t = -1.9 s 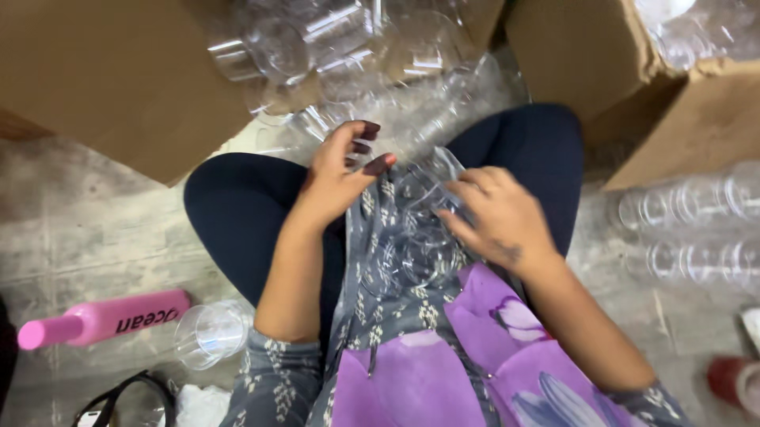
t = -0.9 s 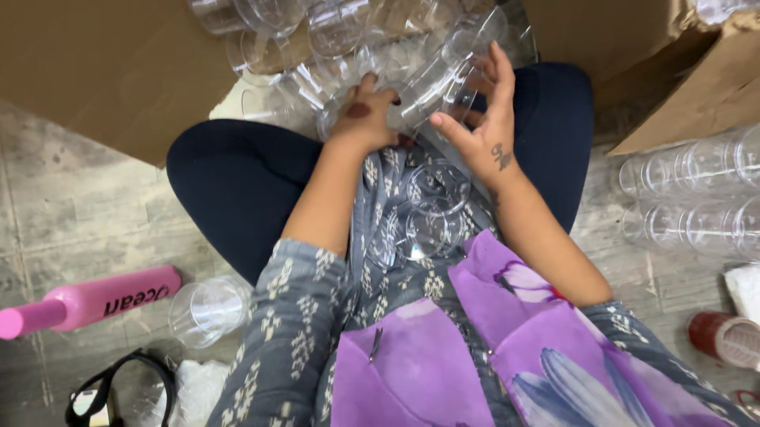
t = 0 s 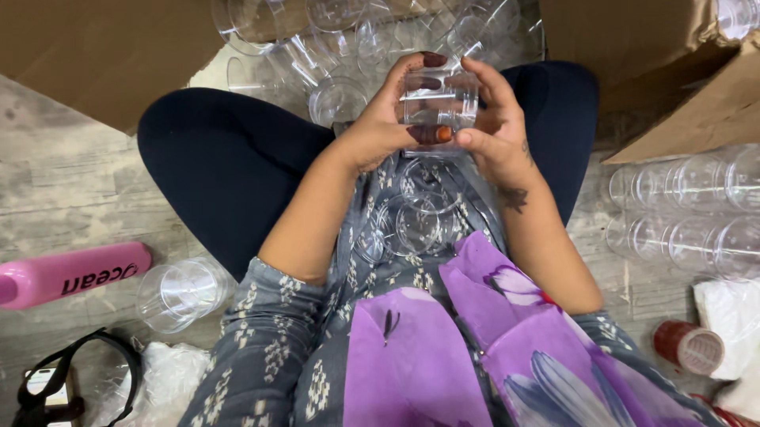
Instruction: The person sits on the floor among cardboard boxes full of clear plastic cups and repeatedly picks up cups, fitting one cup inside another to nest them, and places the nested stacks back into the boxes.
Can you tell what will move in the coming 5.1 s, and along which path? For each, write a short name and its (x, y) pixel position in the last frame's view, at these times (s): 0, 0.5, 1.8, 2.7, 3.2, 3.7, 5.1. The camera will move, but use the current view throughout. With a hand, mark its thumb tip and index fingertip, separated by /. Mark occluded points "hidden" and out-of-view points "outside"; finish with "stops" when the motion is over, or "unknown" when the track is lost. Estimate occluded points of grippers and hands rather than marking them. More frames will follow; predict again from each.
clear plastic cup: (432, 107) (430, 111) (679, 254) (600, 225) hidden hidden hidden
clear round plastic lid: (468, 104) (462, 111) (705, 257) (617, 228) hidden hidden hidden
clear plastic cup: hidden hidden hidden (310, 39) (383, 63) (477, 168) (484, 176)
clear round plastic lid: (432, 184) (432, 184) (432, 184) (438, 179) (536, 172) (516, 171) (500, 176)
clear plastic cup: hidden hidden hidden hidden (367, 72) (467, 168) (472, 177)
left hand: (443, 141)/(434, 58) (440, 160)/(435, 65) (373, 120)/(311, 61) (352, 52)/(259, 18) (318, 35)/(360, 26) (456, 208)/(479, 120) (472, 216)/(487, 134)
right hand: (460, 138)/(468, 61) (450, 151)/(459, 71) (640, 274)/(716, 227) (442, 208)/(441, 193) (502, 205)/(545, 135) (494, 217)/(518, 126) (486, 207)/(508, 134)

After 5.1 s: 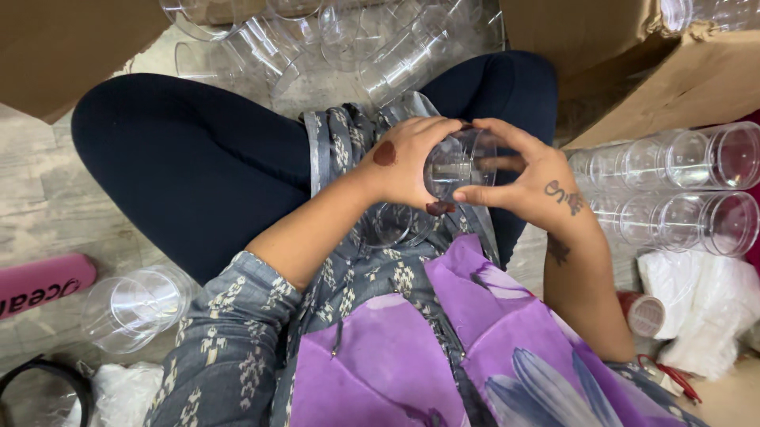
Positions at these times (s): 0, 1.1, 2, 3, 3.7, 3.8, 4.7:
clear plastic cup: (458, 166) (476, 155) (559, 197) hidden hidden hidden hidden
clear round plastic lid: (473, 166) (499, 165) (575, 200) hidden hidden hidden hidden
clear plastic cup: (446, 167) (441, 147) (436, 126) (432, 132) (423, 77) (417, 81) (451, 146)
clear round plastic lid: (387, 221) (387, 221) (387, 221) (387, 221) (387, 221) (379, 219) (479, 152)
left hand: (448, 206)/(459, 125) (446, 182)/(470, 105) (452, 182)/(426, 65) (450, 181)/(423, 79) (424, 109)/(387, 37) (405, 92)/(395, 35) (455, 196)/(459, 108)
right hand: (463, 197)/(480, 125) (449, 186)/(495, 112) (544, 210)/(603, 178) (604, 175)/(581, 187) (425, 228)/(429, 201) (398, 252)/(391, 222) (463, 183)/(489, 112)

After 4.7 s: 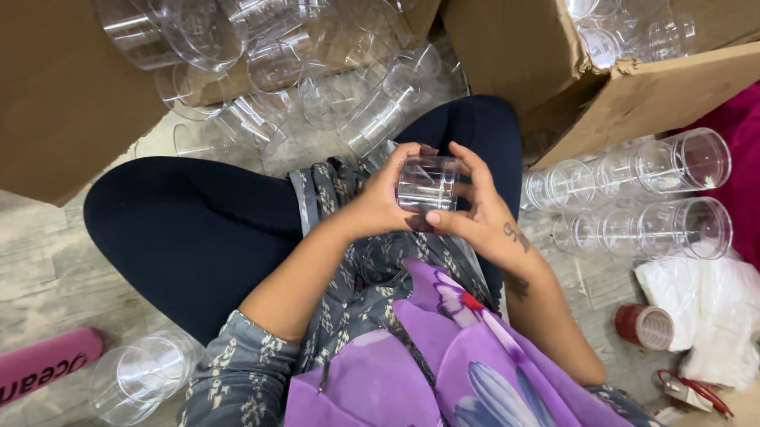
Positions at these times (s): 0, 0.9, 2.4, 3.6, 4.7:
clear plastic cup: (425, 184) (536, 239) (554, 209) hidden hidden
clear round plastic lid: (454, 185) (554, 239) (569, 216) hidden hidden
clear round plastic lid: hidden (381, 260) (385, 230) (367, 230) hidden
left hand: (436, 228)/(429, 149) (381, 268)/(398, 224) (388, 246)/(392, 221) (331, 244)/(350, 219) (311, 145)/(305, 123)
right hand: (439, 216)/(455, 151) (519, 250)/(561, 217) (561, 47)/(550, 39) (420, 104)/(422, 84) (538, 71)/(531, 49)

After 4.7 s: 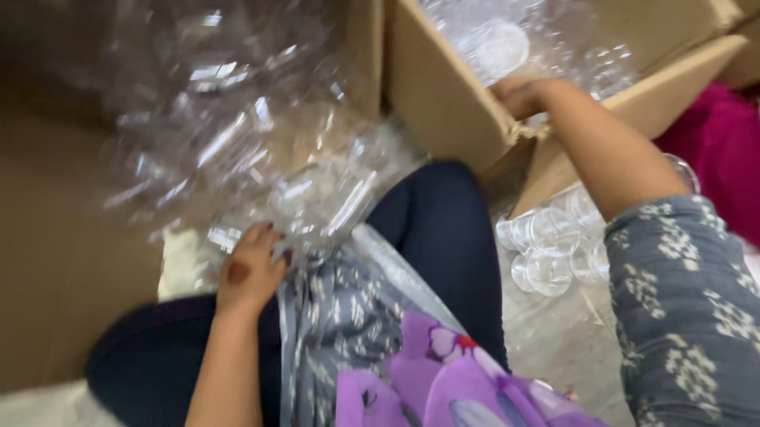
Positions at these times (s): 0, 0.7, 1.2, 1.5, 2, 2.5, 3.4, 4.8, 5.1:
clear plastic cup: hidden hidden (307, 235) (307, 234) (308, 255) (278, 362) outside (415, 424) (513, 330)
clear round plastic lid: hidden (472, 84) (341, 207) (370, 149) (309, 244) (277, 339) (421, 394) (438, 410) (532, 314)
clear plastic cup: hidden hidden hidden hidden (310, 255) (300, 379) (383, 411) (387, 424) (334, 416)
clear round plastic lid: hidden (459, 96) (359, 292) stops
clear plastic cup: hidden hidden hidden hidden hidden (314, 404) (371, 420) outside (329, 424)
left hand: (288, 251)/(280, 233) (291, 265)/(282, 246) (286, 262)/(279, 244) (279, 252)/(277, 241) (344, 280)/(271, 219) (281, 418)/(281, 325) outside/(363, 358) outside/(367, 374) outside/(329, 367)
right hand: (483, 134)/(474, 112) (469, 127)/(493, 81) (338, 233)/(333, 204) (355, 187)/(363, 163) (330, 266)/(326, 244) (324, 294)/(327, 239) (452, 425)/(389, 362) outside/(406, 374) (515, 354)/(511, 291)

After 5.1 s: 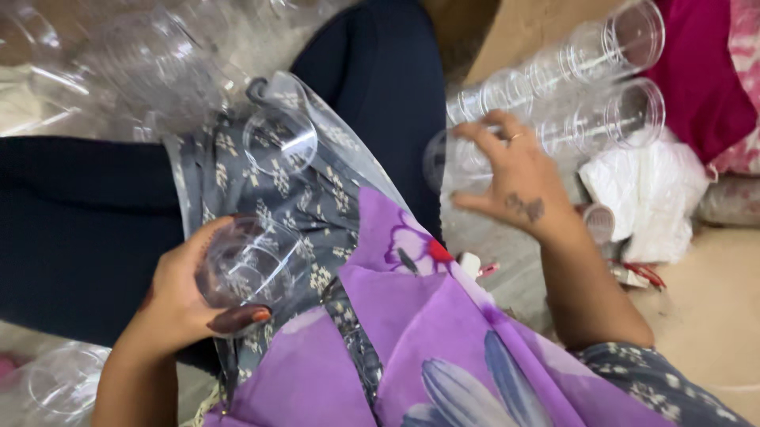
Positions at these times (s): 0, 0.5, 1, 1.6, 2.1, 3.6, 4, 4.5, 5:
clear plastic cup: (457, 164) (484, 149) (475, 151) stops
clear round plastic lid: (477, 160) (502, 144) (504, 144) hidden hidden hidden hidden hidden hidden
clear plastic cup: (253, 263) (257, 246) (257, 247) (265, 236) (290, 230) (504, 82) (505, 76) stops
clear round plastic lid: (280, 141) (280, 141) (280, 141) (280, 141) (293, 112) (524, 74) (523, 65) stops
clear plastic cup: (247, 270) (254, 256) (252, 258) (254, 250) (274, 242) (167, 240) (145, 236) (165, 204) (210, 187)
clear round plastic lid: hidden hidden hidden hidden hidden hidden hidden (176, 48) (241, 161)
left hand: (271, 310)/(245, 215) (260, 277)/(247, 195) (258, 277)/(247, 195) (276, 285)/(254, 185) (287, 293)/(258, 189) (181, 292)/(155, 151) (157, 297)/(131, 150) (175, 233)/(141, 138) (211, 201)/(188, 129)
right hand: (454, 205)/(458, 136) (471, 158)/(523, 117) (473, 151)/(520, 120) (421, 142)/(456, 87) (324, 141)/(319, 124) (481, 107)/(537, 31) (487, 85)/(553, 16) (181, 60)/(200, 30) (284, 205)/(299, 182)

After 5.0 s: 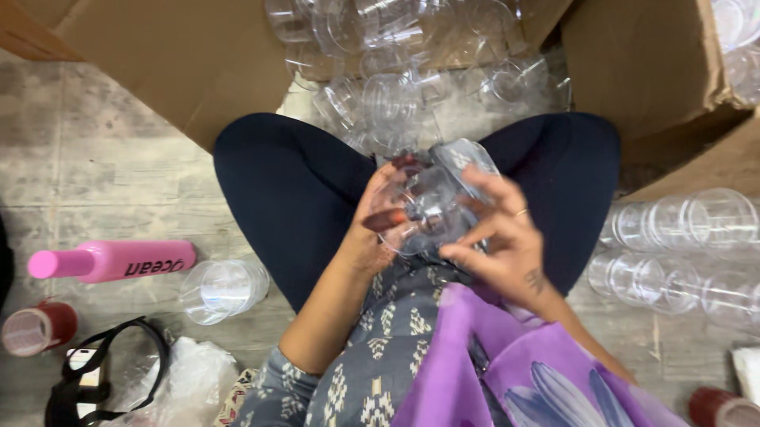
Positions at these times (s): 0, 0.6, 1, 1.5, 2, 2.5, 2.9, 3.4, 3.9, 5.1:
clear plastic cup: (413, 211) (455, 256) (463, 257) (551, 255) (686, 289) (701, 277) hidden hidden hidden hidden
clear round plastic lid: (451, 204) (489, 261) (497, 263) (579, 261) (712, 294) (724, 280) hidden hidden hidden hidden
clear plastic cup: hidden hidden hidden hidden hidden hidden hidden (348, 44) (434, 89) (432, 96)
clear round plastic lid: hidden hidden hidden hidden hidden hidden (462, 108) (510, 61) (472, 84) (458, 96)
left hand: (398, 219)/(399, 163) (461, 297)/(457, 194) (476, 298)/(465, 202) (484, 335)/(494, 212) (469, 235)/(463, 159) (398, 99)/(366, 64) (384, 107)/(370, 91) (384, 67)/(366, 63) (441, 134)/(407, 39) (440, 123)/(432, 56)
right hand: (445, 246)/(465, 235) (468, 305)/(481, 218) (475, 311)/(485, 220) (533, 303)/(571, 216) (649, 296)/(732, 279) (501, 177)/(523, 146) (439, 128)/(450, 126) (562, 51)/(512, 59) (479, 102)/(486, 48) (454, 143)/(459, 66)

